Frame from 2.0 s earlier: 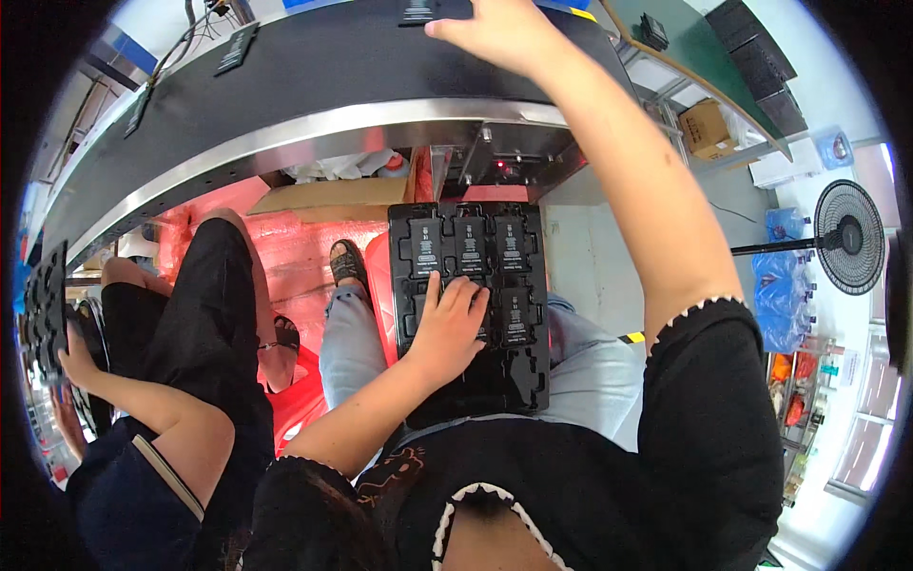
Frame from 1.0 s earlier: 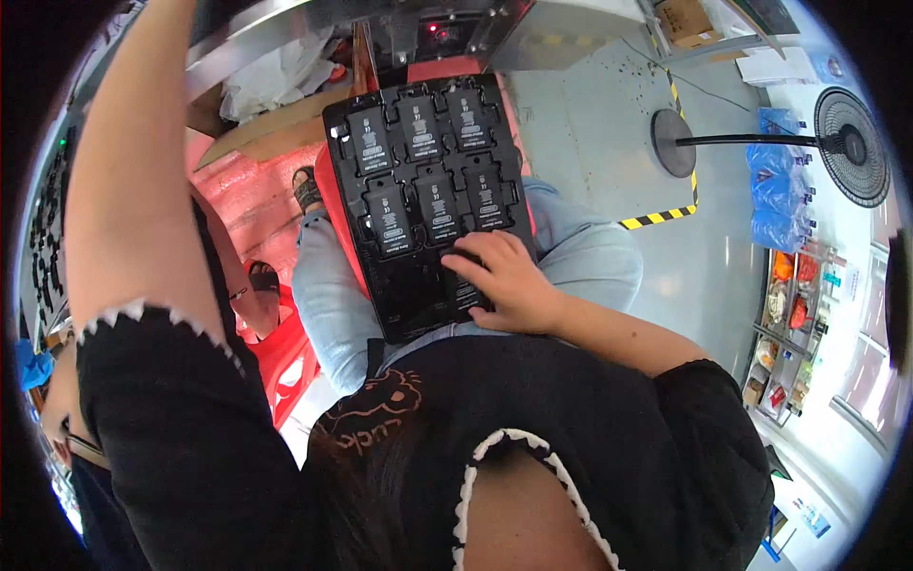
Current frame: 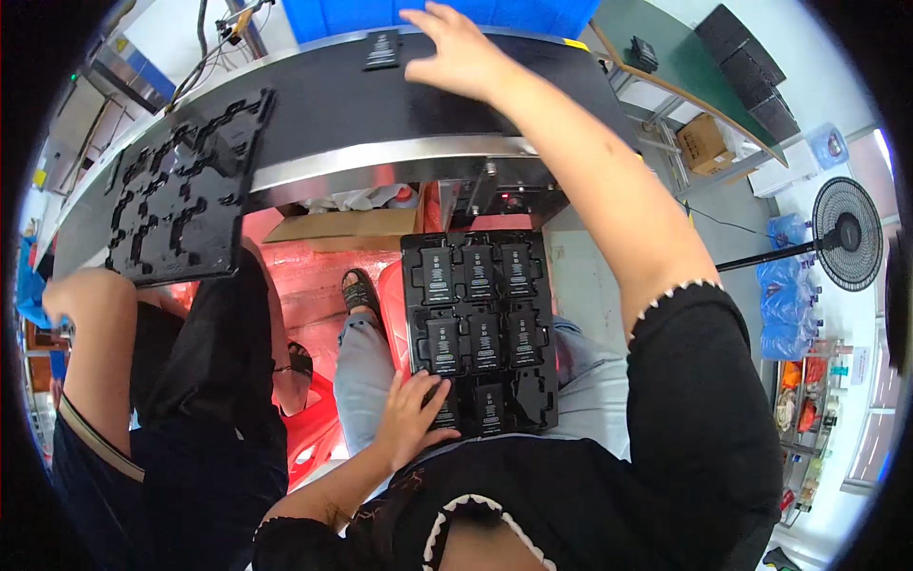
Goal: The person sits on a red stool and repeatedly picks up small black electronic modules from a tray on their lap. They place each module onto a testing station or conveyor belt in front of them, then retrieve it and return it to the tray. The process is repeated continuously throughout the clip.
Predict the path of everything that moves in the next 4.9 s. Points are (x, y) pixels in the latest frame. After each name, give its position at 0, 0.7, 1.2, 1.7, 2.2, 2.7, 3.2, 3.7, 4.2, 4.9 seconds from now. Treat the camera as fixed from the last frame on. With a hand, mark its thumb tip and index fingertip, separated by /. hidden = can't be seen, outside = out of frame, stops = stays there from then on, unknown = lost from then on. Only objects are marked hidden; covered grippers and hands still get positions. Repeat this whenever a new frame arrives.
black phone battery: (381, 50) (530, 378) (509, 383) hidden hidden hidden hidden hidden hidden hidden
black plastic tray: (185, 188) (185, 188) (293, 158) (430, 352) (469, 329) (472, 343) stops
black phone battery: hidden hidden hidden (356, 340) (356, 340) (356, 340) (356, 340) (449, 104) (470, 282) (469, 279)
black phone battery: hidden hidden hidden hidden (177, 132) (177, 132) (177, 132) (280, 93) (430, 76) (433, 287)
left hand: (451, 436)/(445, 383) (452, 426)/(448, 390) (317, 169)/(343, 163) (334, 388)/(337, 364) (408, 346)/(397, 326) (418, 371)/(406, 348) (309, 120)/(299, 50) (353, 73)/(367, 16) (422, 105)/(408, 11) (414, 317)/(423, 276)
right hand: (404, 72)/(401, 15) (538, 394)/(519, 343) (515, 411)/(507, 385) (553, 374)/(532, 356) (530, 324)/(525, 305) (536, 344)/(529, 326) (485, 66)/(462, 18) (491, 84)/(475, 11) (476, 299)/(462, 260) (455, 78)/(452, 32)

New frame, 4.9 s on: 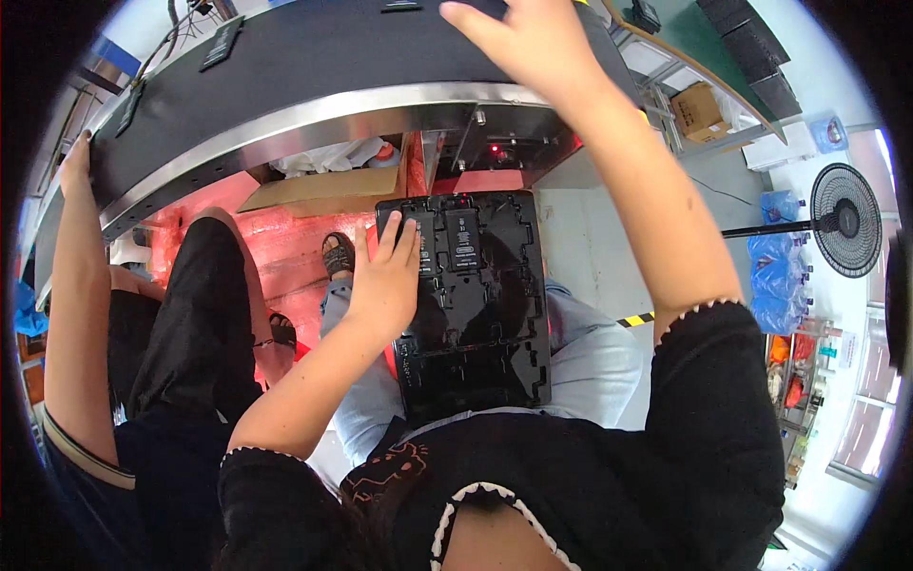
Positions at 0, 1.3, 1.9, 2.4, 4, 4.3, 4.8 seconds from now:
black phone battery: (402, 6) (504, 233) stops
black phone battery: (221, 43) (443, 218) (422, 306) (425, 315) stops
black phone battery: (128, 108) (128, 108) (303, 24) (438, 13) (513, 305) stops
black phone battery: hidden (222, 56) (222, 56) (282, 26) (469, 310) stops
black phone battery: hidden hidden (121, 126) (121, 126) hidden (432, 0) (519, 122)
black phone battery: hidden hidden hidden (92, 150) (92, 150) (92, 150) (212, 263)
left hand: (403, 277)/(413, 234) (427, 249)/(456, 163) (439, 352)/(436, 306) (305, 33)/outside (473, 340)/(478, 295) (473, 333)/(480, 283) (324, 21)/outside
right hand: (458, 18)/outside (515, 264)/(504, 236) (477, 66)/outside (465, 11)/outside (551, 140)/(545, 95) outside (526, 132)/(515, 51)

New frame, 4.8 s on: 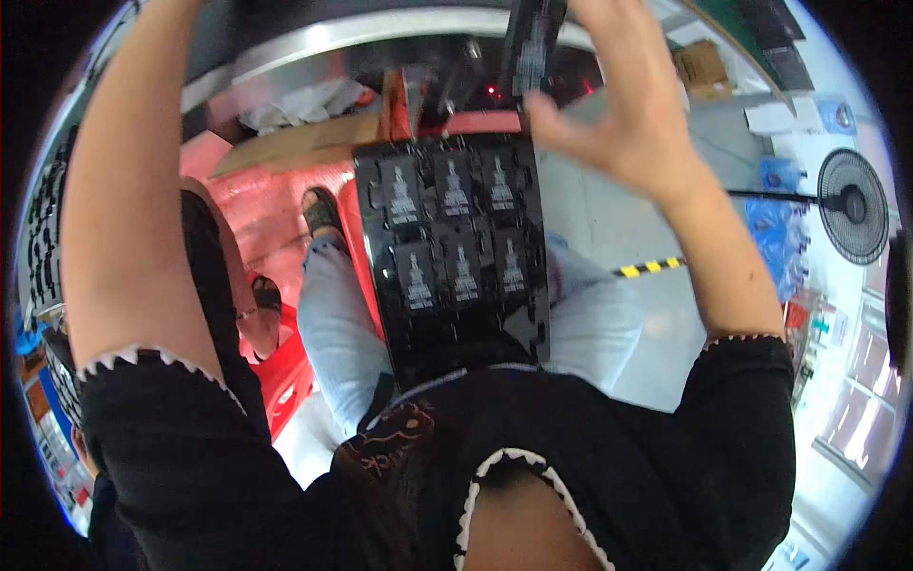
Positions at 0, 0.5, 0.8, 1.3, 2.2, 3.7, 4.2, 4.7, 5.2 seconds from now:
black phone battery: (532, 50) (474, 349) (474, 344) (474, 344) (474, 344) hidden hidden hidden hidden
black phone battery: (168, 249) (347, 328) (418, 353) (429, 344) (426, 340) hidden hidden hidden hidden
black plastic tray: (47, 228) (47, 228) (47, 228) (47, 228) (191, 87) (458, 258) stops
black phone battery: hidden hidden hidden hidden hidden outside outside outside (449, 183)
right hand: (534, 67)/outside (487, 348)/(458, 326) (513, 264)/(501, 236) unknown

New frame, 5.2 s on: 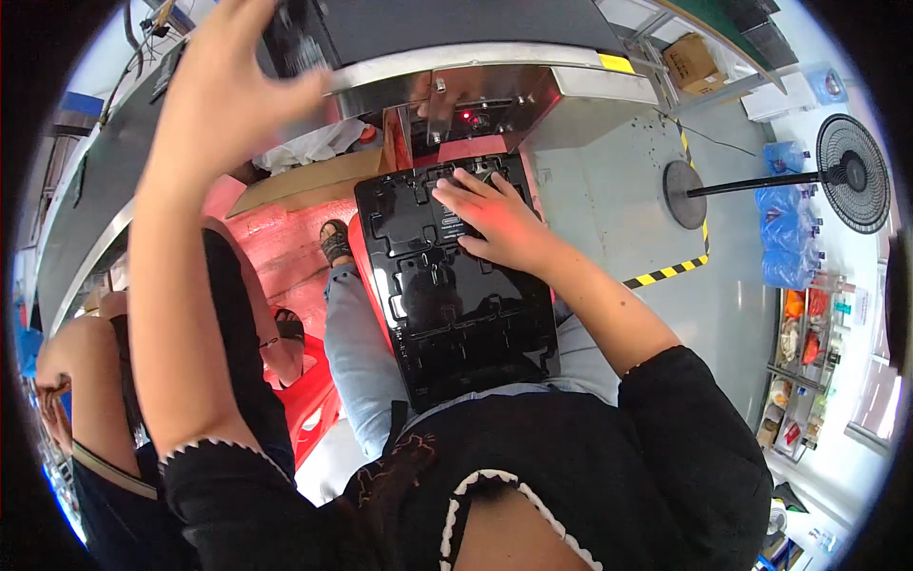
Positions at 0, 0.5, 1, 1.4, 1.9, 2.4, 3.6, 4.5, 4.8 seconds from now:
black phone battery: (297, 36) (410, 217) stops
black phone battery: (167, 71) (167, 71) (333, 140) (472, 221) (492, 198) stops
black phone battery: (80, 181) (80, 181) (80, 181) (176, 55) (216, 61) (421, 303) (420, 294) stops
black phone battery: hidden hidden hidden hidden hidden (162, 75) (313, 9) (512, 274) (511, 277)
black phone battery: hidden hidden hidden hidden hidden (91, 160) (91, 160) outside outside
left hand: (297, 77)/outside (414, 247)/(416, 205) (176, 118)/(162, 80) (161, 85)/(188, 30) (214, 93)/(200, 22) (427, 337)/(431, 284) (178, 82)/(145, 30) (298, 12)/outside outside
right hand: (469, 235)/(442, 191) (419, 85)/(408, 63) (328, 2)/outside (502, 244)/(444, 175) (508, 232)/(481, 206) (520, 237)/(516, 210) (357, 16)/outside (531, 295)/(510, 267) (531, 295)/(510, 267)

